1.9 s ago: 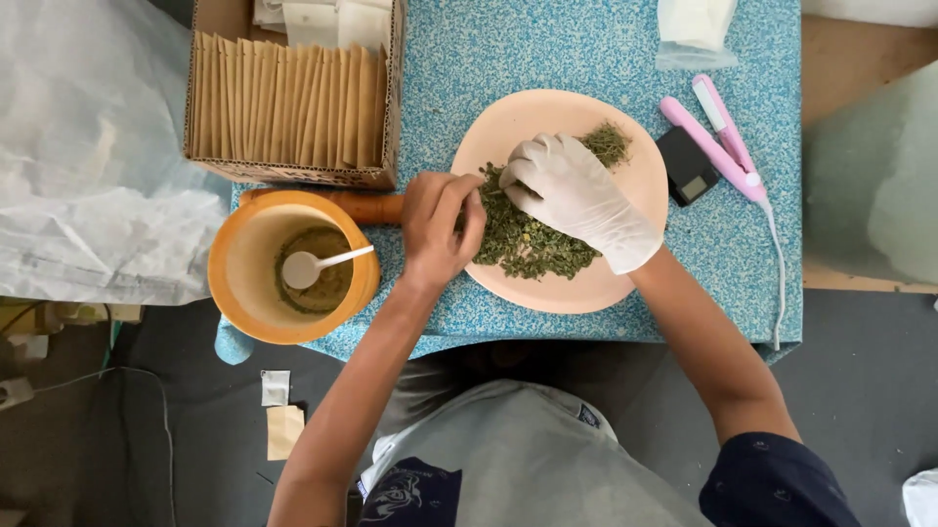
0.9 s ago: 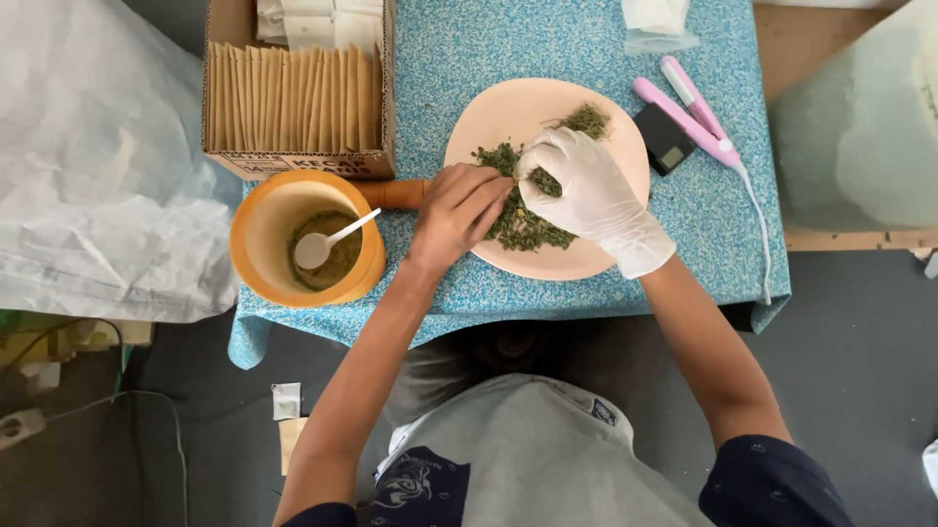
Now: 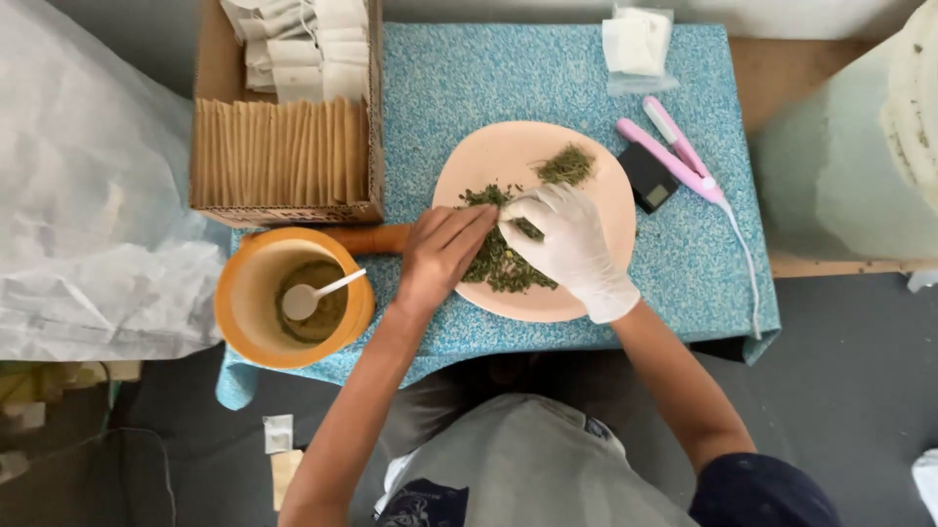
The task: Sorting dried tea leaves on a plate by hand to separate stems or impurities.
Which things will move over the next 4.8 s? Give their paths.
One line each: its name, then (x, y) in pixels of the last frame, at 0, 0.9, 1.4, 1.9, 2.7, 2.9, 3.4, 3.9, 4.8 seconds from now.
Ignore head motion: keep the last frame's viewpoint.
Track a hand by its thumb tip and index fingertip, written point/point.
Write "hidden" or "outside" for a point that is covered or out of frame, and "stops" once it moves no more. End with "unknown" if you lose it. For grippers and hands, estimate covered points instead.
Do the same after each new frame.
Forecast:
thin dried tea stem: (498, 215) (580, 143) hidden hidden hidden hidden hidden hidden hidden
left hand: (489, 227)/(495, 215) (497, 228)/(495, 212) (496, 233)/(494, 214) (483, 238)/(482, 218) (475, 235)/(473, 218) (477, 235)/(473, 219) (478, 234)/(472, 220) (491, 222)/(494, 221) (475, 214)/(479, 206)
right hand: (500, 219)/(507, 218) (589, 144)/(583, 141) (506, 233)/(514, 222) (515, 235)/(516, 233) (492, 232)/(500, 231) (493, 235)/(500, 232) (491, 229)/(497, 231) (503, 221)/(509, 222) (507, 259)/(518, 251)

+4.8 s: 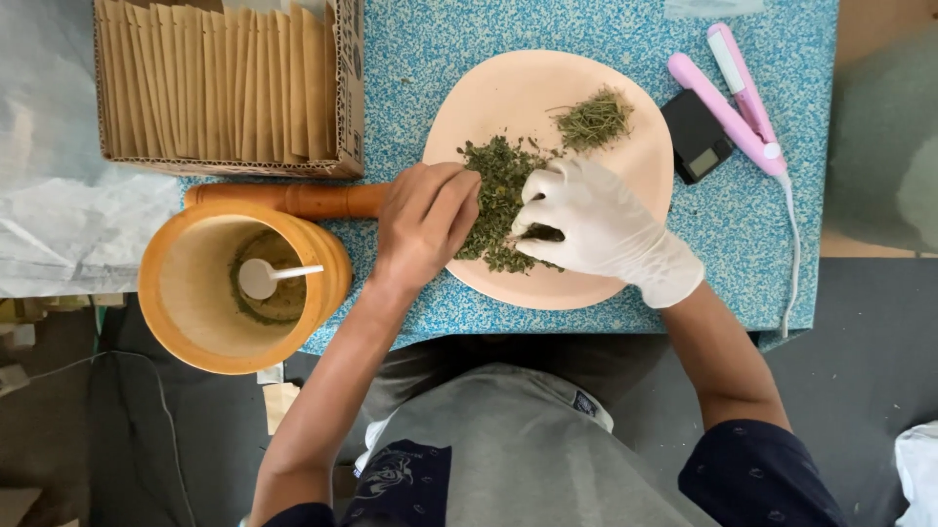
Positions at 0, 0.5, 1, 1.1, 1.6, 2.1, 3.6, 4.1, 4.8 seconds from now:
thin dried tea stem: hidden (518, 229) (517, 211) (518, 210) (509, 204) (498, 195) hidden hidden hidden
left hand: (475, 186)/(481, 177) (484, 194)/(489, 190) (507, 212)/(509, 206) (508, 213)/(508, 209) (499, 202)/(504, 195) (500, 203)/(500, 201) (490, 233)/(484, 202) (455, 299)/(467, 260) (444, 272)/(462, 242)
right hand: (512, 237)/(526, 227) (518, 223)/(533, 218) (517, 209)/(537, 193) (519, 206)/(539, 195) (521, 204)/(535, 191) (508, 205)/(513, 197) (640, 83)/(628, 57) (483, 230)/(467, 180) (508, 206)/(491, 193)

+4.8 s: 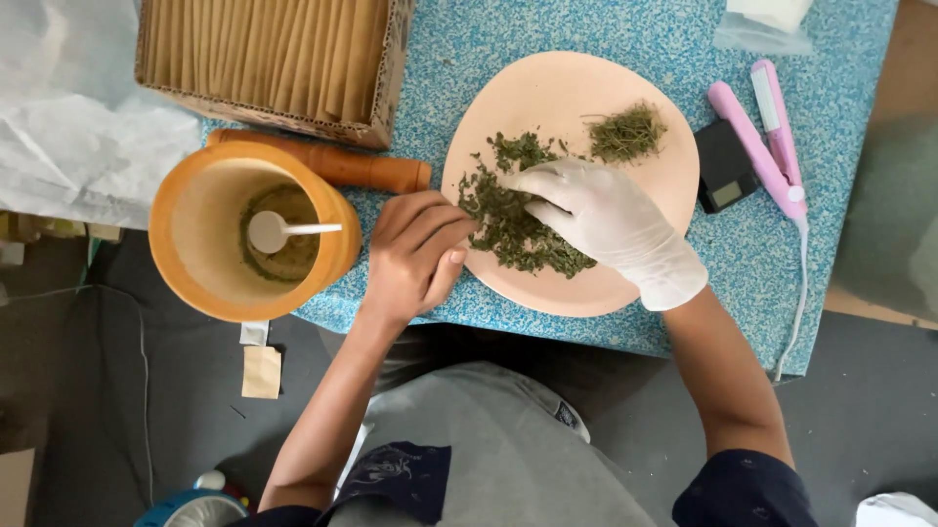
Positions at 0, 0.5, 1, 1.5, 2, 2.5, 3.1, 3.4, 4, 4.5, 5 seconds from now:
thin dried tea stem: hidden hidden hidden hidden hidden (521, 211) (526, 217) (523, 214) (515, 205) (523, 190) (654, 113)
left hand: (458, 254)/(478, 229) (475, 251)/(487, 224) (482, 255)/(492, 226) (542, 227)/(538, 214) (519, 218)/(518, 215) (510, 212)/(505, 219) (516, 218)/(519, 216) (513, 214)/(516, 212) (500, 210)/(502, 213) (505, 206)/(505, 186) (532, 240)/(515, 205)
right hand: (527, 203)/(513, 186) (554, 189)/(525, 175) (559, 188)/(532, 170) (556, 179)/(541, 168) (547, 215)/(545, 188) (544, 206)/(551, 202) (533, 215)/(539, 208) (533, 215)/(539, 208) (519, 220)/(515, 189) (537, 187)/(550, 194) (669, 112)/(665, 115)

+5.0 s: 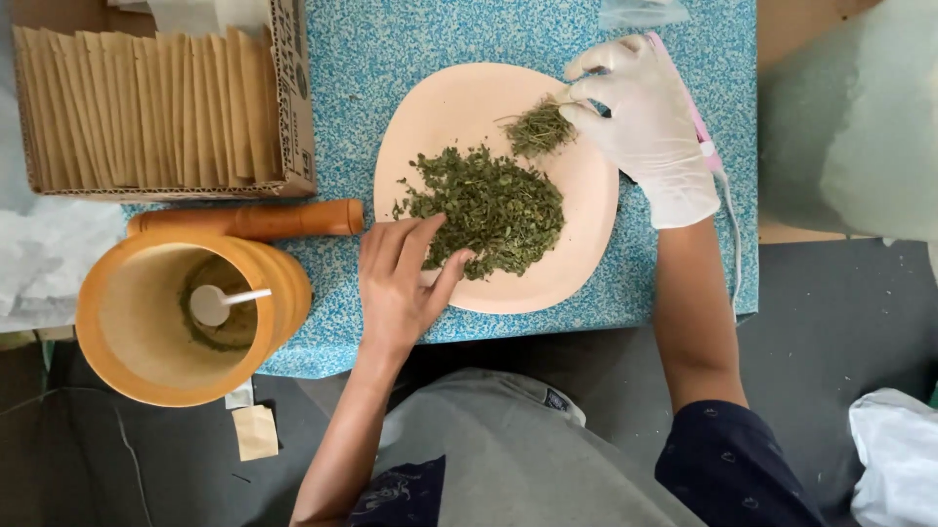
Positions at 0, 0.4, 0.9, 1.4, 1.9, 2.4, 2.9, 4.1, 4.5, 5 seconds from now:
left hand: (465, 251)/(441, 221) (454, 259)/(443, 221) (456, 266)/(440, 245) (441, 247)/(438, 221) (428, 247)/(436, 227) (436, 228)/(436, 217) (434, 222)/(436, 226) stops
right hand: (567, 100)/(564, 103) (578, 56)/(570, 54) (460, 207)/(466, 190) (469, 189)/(468, 183) (450, 242)/(460, 213) (456, 216)/(463, 210) (462, 217)/(468, 209) (450, 220)/(459, 215) (447, 217)/(455, 212) (470, 176)/(487, 197)

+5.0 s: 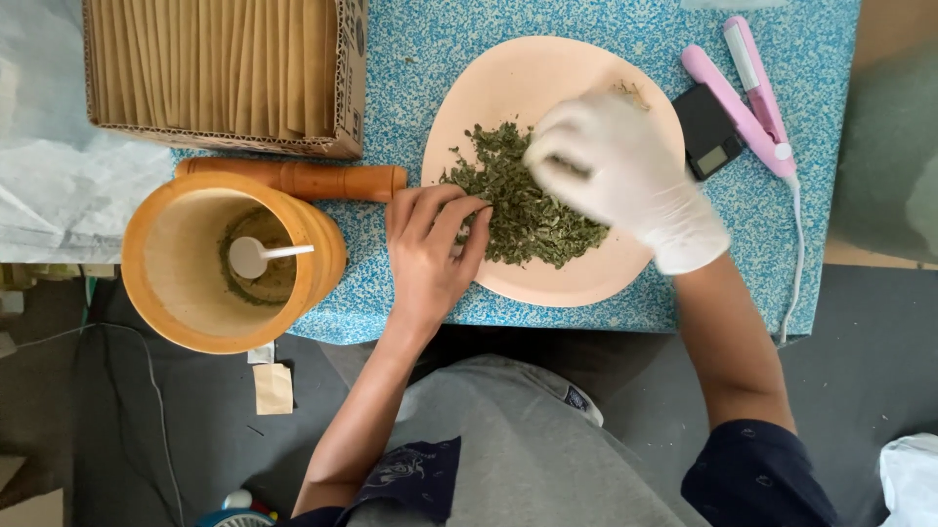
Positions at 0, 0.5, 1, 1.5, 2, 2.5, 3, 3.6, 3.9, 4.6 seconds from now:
thin dried tea stem: hidden hidden hidden hidden hidden (520, 178) (504, 207) hidden hidden (499, 204)
left hand: (485, 208)/(483, 205) (505, 222)/(487, 212) (488, 224)/(484, 225) (507, 237)/(506, 209) (516, 234)/(511, 210) (505, 224)/(502, 204) (496, 215)/(498, 201) (479, 214)/(484, 214) (476, 213)/(483, 213) (491, 219)/(497, 217)
right hand: (529, 156)/(542, 180) (653, 95)/(644, 73) (518, 197)/(534, 167) (566, 135)/(562, 131) (521, 181)/(526, 170) (527, 177)/(530, 170) (512, 199)/(514, 197) (529, 187)/(531, 188) (515, 184)/(522, 173) (510, 197)/(516, 192)

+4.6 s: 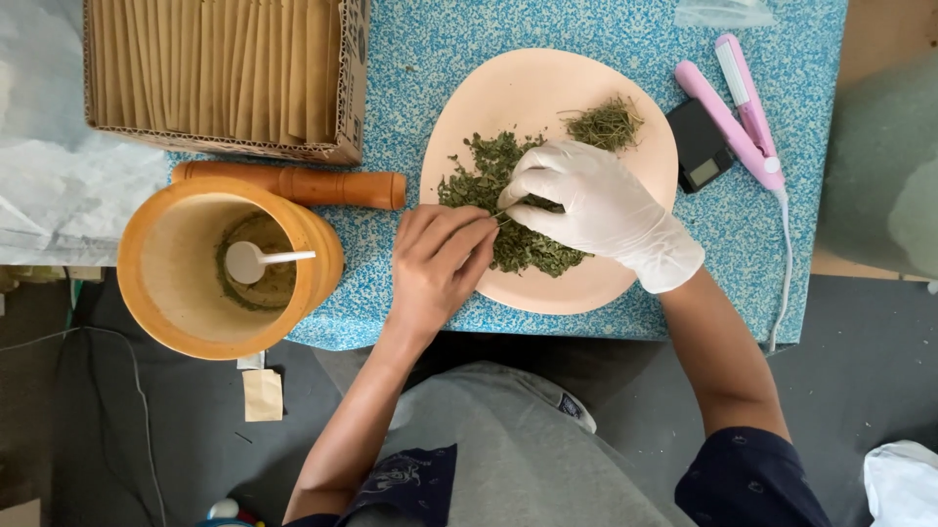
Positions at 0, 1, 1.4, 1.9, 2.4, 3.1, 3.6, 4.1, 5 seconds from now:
thin dried tea stem: (498, 212) (500, 216) (500, 219) (495, 226) (490, 223) (562, 132) hidden hidden hidden
left hand: (490, 227)/(496, 225) (495, 230)/(501, 230) (497, 232)/(503, 230) (493, 237)/(499, 238) (486, 231)/(490, 233) (479, 239)/(488, 221) (486, 243)/(492, 218) (463, 233)/(478, 211) (486, 230)/(491, 213)
right hand: (508, 206)/(514, 201) (508, 206)/(508, 203) (509, 207)/(508, 204) (519, 198)/(507, 201) (487, 235)/(500, 216) (556, 161)/(565, 160) (620, 127)/(641, 117) (565, 146)/(561, 134) (510, 206)/(513, 186)

